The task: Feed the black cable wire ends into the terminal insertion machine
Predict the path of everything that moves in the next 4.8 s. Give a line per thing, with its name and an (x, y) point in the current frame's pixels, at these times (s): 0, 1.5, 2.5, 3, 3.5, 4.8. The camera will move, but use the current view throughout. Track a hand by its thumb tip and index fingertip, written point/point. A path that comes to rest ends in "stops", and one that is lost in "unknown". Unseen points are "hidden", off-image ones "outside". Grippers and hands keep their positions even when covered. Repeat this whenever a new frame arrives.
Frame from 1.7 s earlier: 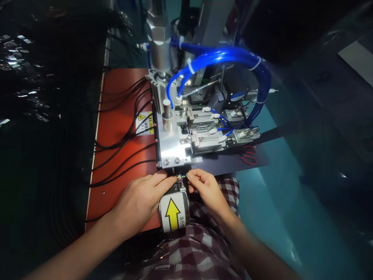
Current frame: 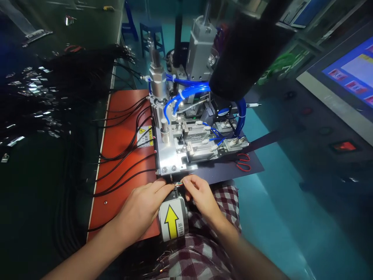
black cable with stripped wire ends: (96, 228) (99, 228) (92, 232) (94, 222) (91, 208) (112, 196)
left hand: (164, 194)/(175, 189) (161, 204)/(173, 191) (141, 231)/(136, 204) (144, 226)/(136, 200) (141, 197)/(136, 176) unknown
right hand: (182, 178)/(183, 186) (179, 179)/(181, 188) (178, 182)/(180, 188) (194, 178)/(188, 187) (202, 183)/(197, 191) (209, 197)/(203, 204)

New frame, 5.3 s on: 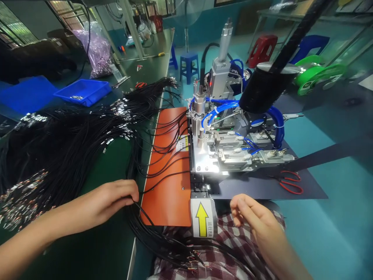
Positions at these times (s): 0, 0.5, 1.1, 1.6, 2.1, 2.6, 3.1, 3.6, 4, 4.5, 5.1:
black cable with stripped wire ends: hidden (162, 206) (161, 197) (158, 194) (158, 191) (157, 191) (158, 194) (157, 197) stops
right hand: (233, 201)/(229, 210) (209, 207)/(209, 190) (229, 198)/(226, 196) (229, 187)/(225, 191) (222, 191)/(223, 195) (219, 192)/(222, 192) (216, 189)/(217, 196) (211, 192)/(212, 198) (217, 190)/(218, 196) (220, 190)/(222, 197) (216, 192)/(217, 197)

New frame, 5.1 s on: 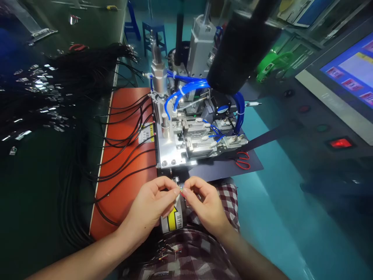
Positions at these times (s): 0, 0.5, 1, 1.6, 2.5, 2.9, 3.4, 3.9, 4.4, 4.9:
right hand: (183, 189)/(185, 194) (183, 185)/(183, 192) (183, 186)/(184, 194) (182, 187)/(183, 192) (181, 191)/(182, 194) (182, 191)/(183, 194) (179, 196)/(181, 201) stops

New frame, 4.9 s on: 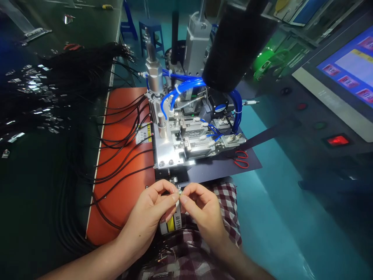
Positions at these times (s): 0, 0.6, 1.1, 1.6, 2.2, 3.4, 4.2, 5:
black cable with stripped wire ends: (108, 220) (108, 220) (108, 221) (108, 221) (110, 222) (106, 210) (105, 210) (103, 210)
left hand: (180, 193)/(176, 199) (181, 193)/(177, 199) (181, 194)/(178, 200) (181, 193)/(178, 201) (184, 197)/(181, 197) (160, 189)/(172, 181) stops
right hand: (180, 197)/(183, 202) (180, 197)/(183, 201) (180, 196)/(182, 200) (182, 195)/(184, 199) (182, 192)/(183, 200) (179, 176)/(182, 183) (179, 175)/(180, 183) (178, 175)/(179, 181)

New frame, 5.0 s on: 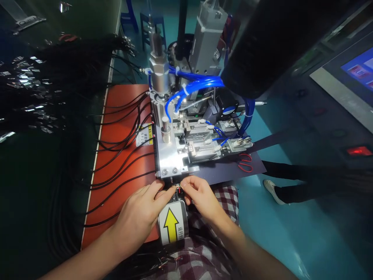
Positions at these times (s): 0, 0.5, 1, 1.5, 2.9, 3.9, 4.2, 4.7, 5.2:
right hand: (181, 182)/(182, 189) (177, 182)/(179, 186) (182, 182)/(182, 188) (182, 191)/(182, 198) (181, 181)/(182, 189) (181, 183)/(183, 191) (183, 181)/(183, 190) stops

